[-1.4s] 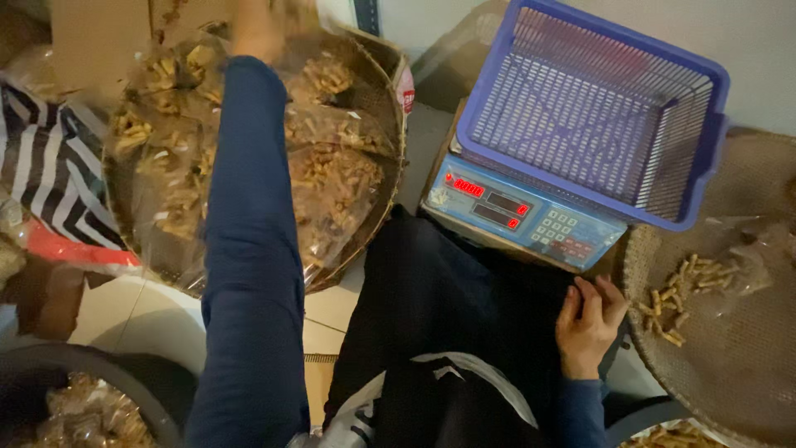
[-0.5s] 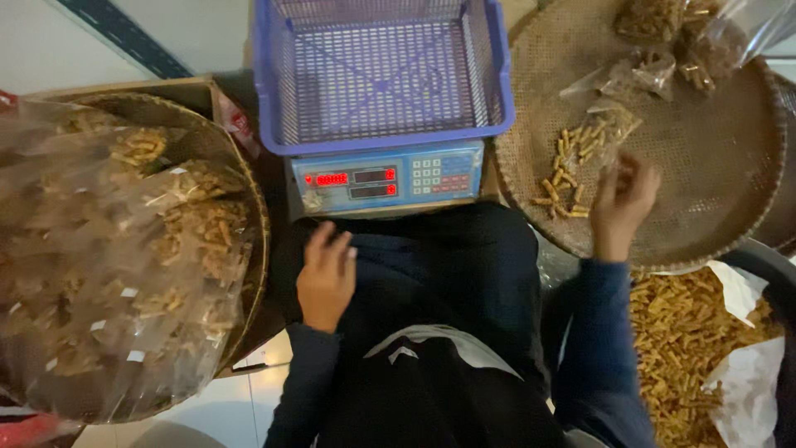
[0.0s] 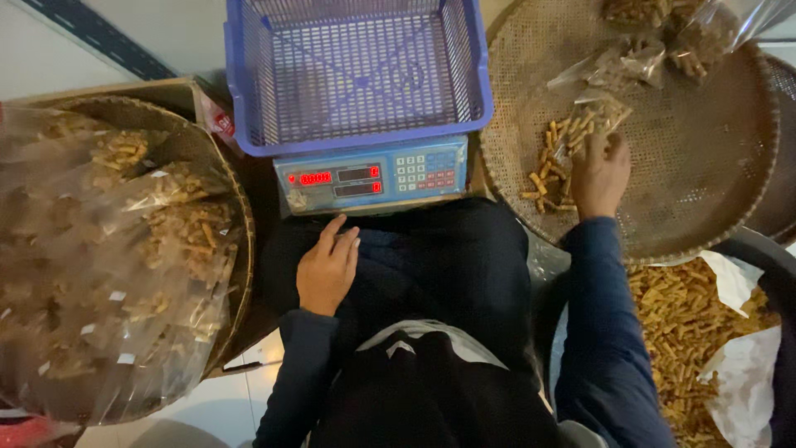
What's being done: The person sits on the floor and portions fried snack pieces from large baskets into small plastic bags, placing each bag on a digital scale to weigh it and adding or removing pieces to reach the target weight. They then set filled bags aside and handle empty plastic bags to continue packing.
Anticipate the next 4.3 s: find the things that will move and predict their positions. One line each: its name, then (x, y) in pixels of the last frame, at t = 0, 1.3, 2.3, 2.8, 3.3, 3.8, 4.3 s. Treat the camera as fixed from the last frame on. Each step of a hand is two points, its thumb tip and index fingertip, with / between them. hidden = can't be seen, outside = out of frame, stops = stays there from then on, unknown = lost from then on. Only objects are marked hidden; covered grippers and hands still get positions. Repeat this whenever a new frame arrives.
small clear bag of fried snacks: (597, 118) (445, 70) (369, 101) stops
left hand: (356, 241)/(354, 231) (359, 250)/(355, 242) (361, 250)/(355, 240) (372, 248)/(368, 239) stops
right hand: (577, 155)/(588, 137) (599, 15)/(590, 12) (691, 203)/(711, 204) (598, 278)/(640, 296) (605, 291)/(637, 307) (602, 301)/(626, 316) (595, 299)/(609, 312)

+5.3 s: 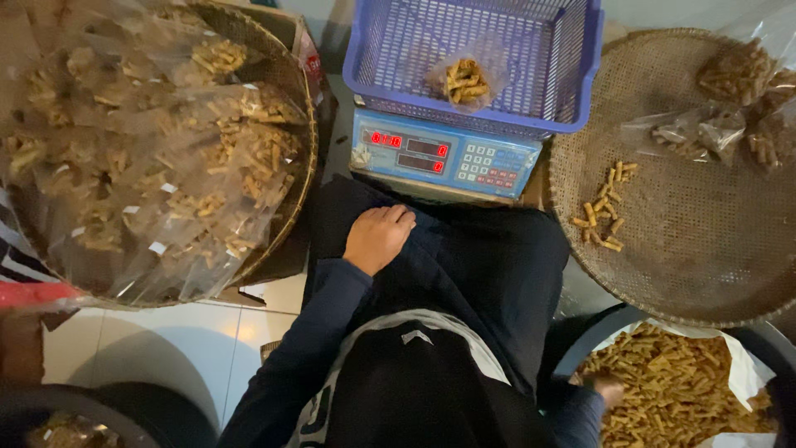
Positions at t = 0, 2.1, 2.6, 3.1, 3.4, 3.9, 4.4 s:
small clear bag of fried snacks: (465, 82) (471, 74) (406, 2) (246, 61) hidden hidden hidden
left hand: (412, 226)/(407, 220) (474, 68)/(449, 25) (385, 23)/outside (227, 28)/(224, 20) (206, 35)/outside (245, 126)/(231, 101) (381, 184)/(385, 172)
right hand: (620, 364)/(614, 373) (667, 366)/(670, 364) unknown

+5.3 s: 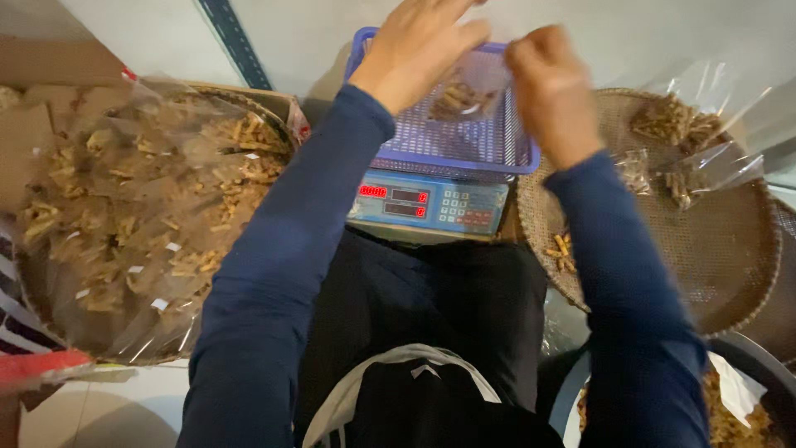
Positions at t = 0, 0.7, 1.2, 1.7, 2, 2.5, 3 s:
small clear bag of fried snacks: (460, 97) (443, 142) stops
handful of fried snack sticks: hidden hidden (565, 244) (562, 250) (560, 253) (582, 242) (440, 136)
left hand: (466, 45)/(472, 34) (417, 150)/(419, 143) (344, 206)/(341, 184) (344, 250)/(338, 232) (346, 249)/(341, 233) (351, 244)/(349, 233) (352, 246)/(350, 236)
right hand: (521, 64)/(515, 62) (467, 161)/(463, 153) (586, 198)/(604, 176) (547, 239)/(553, 232) (555, 250)/(563, 250) (577, 232)/(580, 234) (438, 141)/(438, 134)

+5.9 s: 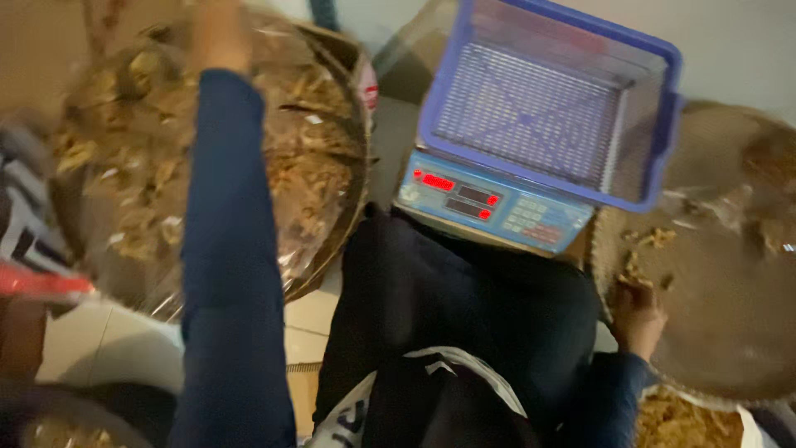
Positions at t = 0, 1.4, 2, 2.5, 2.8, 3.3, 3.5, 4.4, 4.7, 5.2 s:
small clear bag of fried snacks: (696, 209) (721, 226) (672, 191) (539, 149) (541, 156) stops
handful of fried snack sticks: hidden (668, 248) (668, 248) (668, 248) (668, 248) (668, 248) (660, 246) (635, 295) (669, 289) (609, 205)
left hand: outside (434, 241)/(436, 231) (645, 186)/(760, 147) (517, 156)/(523, 150) (507, 175)/(531, 164) (403, 217)/(408, 202) (406, 229)/(407, 210) (421, 232)/(426, 220) (432, 225)/(440, 213) (503, 178)/(518, 170)
right hand: (626, 288)/(629, 287) (749, 234)/(754, 228) outside (592, 194)/(587, 170) (599, 205)/(582, 179) (686, 245)/(719, 242) (651, 235)/(678, 234) (620, 278)/(629, 275) (650, 268)/(658, 267) (580, 195)/(593, 179)

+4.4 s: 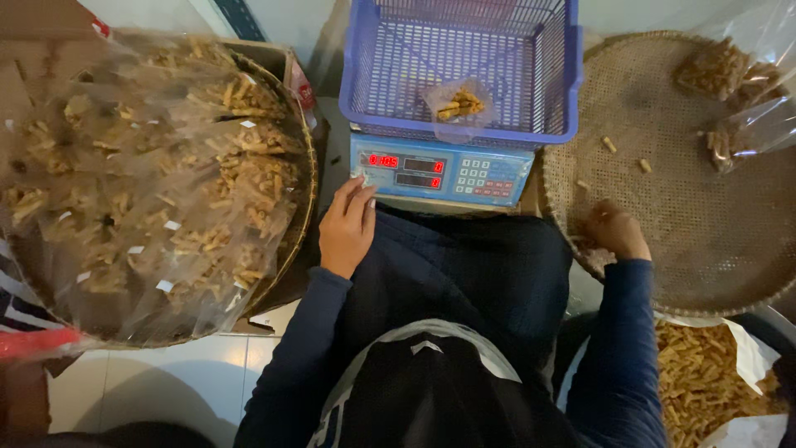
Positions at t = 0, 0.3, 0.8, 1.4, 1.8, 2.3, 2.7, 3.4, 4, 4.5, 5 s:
small clear bag of fried snacks: (459, 105) (459, 105) (462, 105) (456, 104) (453, 100) (451, 103) (451, 103) (451, 103) (442, 110) (438, 164) (430, 161)
handful of fried snack sticks: (595, 224) (619, 209) (485, 112) (472, 105) hidden hidden hidden hidden hidden hidden hidden
left hand: (369, 201)/(371, 188) (375, 190)/(378, 177) (428, 131)/(439, 119) (434, 128)/(440, 122) (430, 121)/(441, 111) (372, 227)/(373, 218) (379, 229)/(381, 217) (395, 234)/(397, 224) (429, 160)/(458, 131) (428, 175)/(442, 161) (427, 176)/(438, 157)
right hand: (584, 214)/(593, 210) (606, 197)/(613, 194) (486, 123)/(491, 104) (469, 107)/(477, 100) (475, 93)/(468, 80) (624, 209)/(636, 200) (583, 250)/(595, 230) (480, 128)/(475, 109) (528, 131)/(529, 129) (513, 205)/(510, 179) (488, 211)/(486, 163)

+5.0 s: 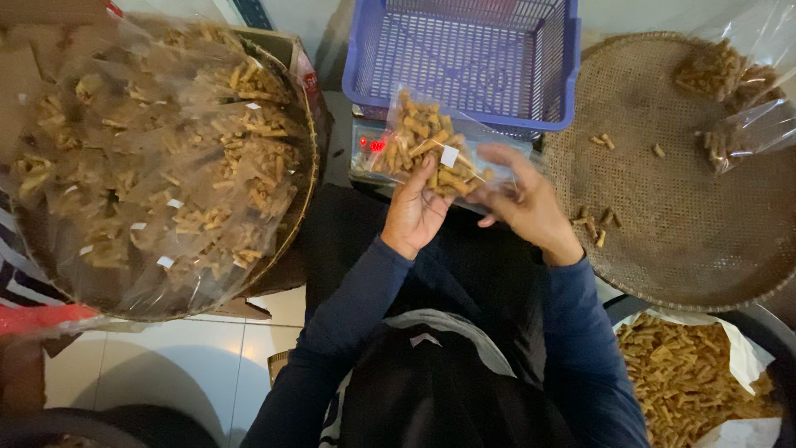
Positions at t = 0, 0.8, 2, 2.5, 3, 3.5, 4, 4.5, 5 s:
small clear bag of fried snacks: (429, 149) (470, 61) (456, 97) (456, 97) (456, 97) (458, 85) (167, 69) outside (61, 225)
left hand: (426, 162)/(437, 145) (474, 142)/(504, 138) (418, 236)/(430, 230) (426, 231)/(430, 221) (430, 183)/(414, 151) (445, 59)/(448, 46) (110, 54)/(130, 60) outside (37, 215)/(36, 230)
right hand: (484, 198)/(484, 150) (508, 63)/(505, 49) (627, 226)/(628, 227) (599, 213)/(613, 198) (515, 188)/(514, 185) (491, 199)/(492, 194) (496, 194)/(496, 189) (493, 191)/(493, 186) (491, 195)/(491, 192)

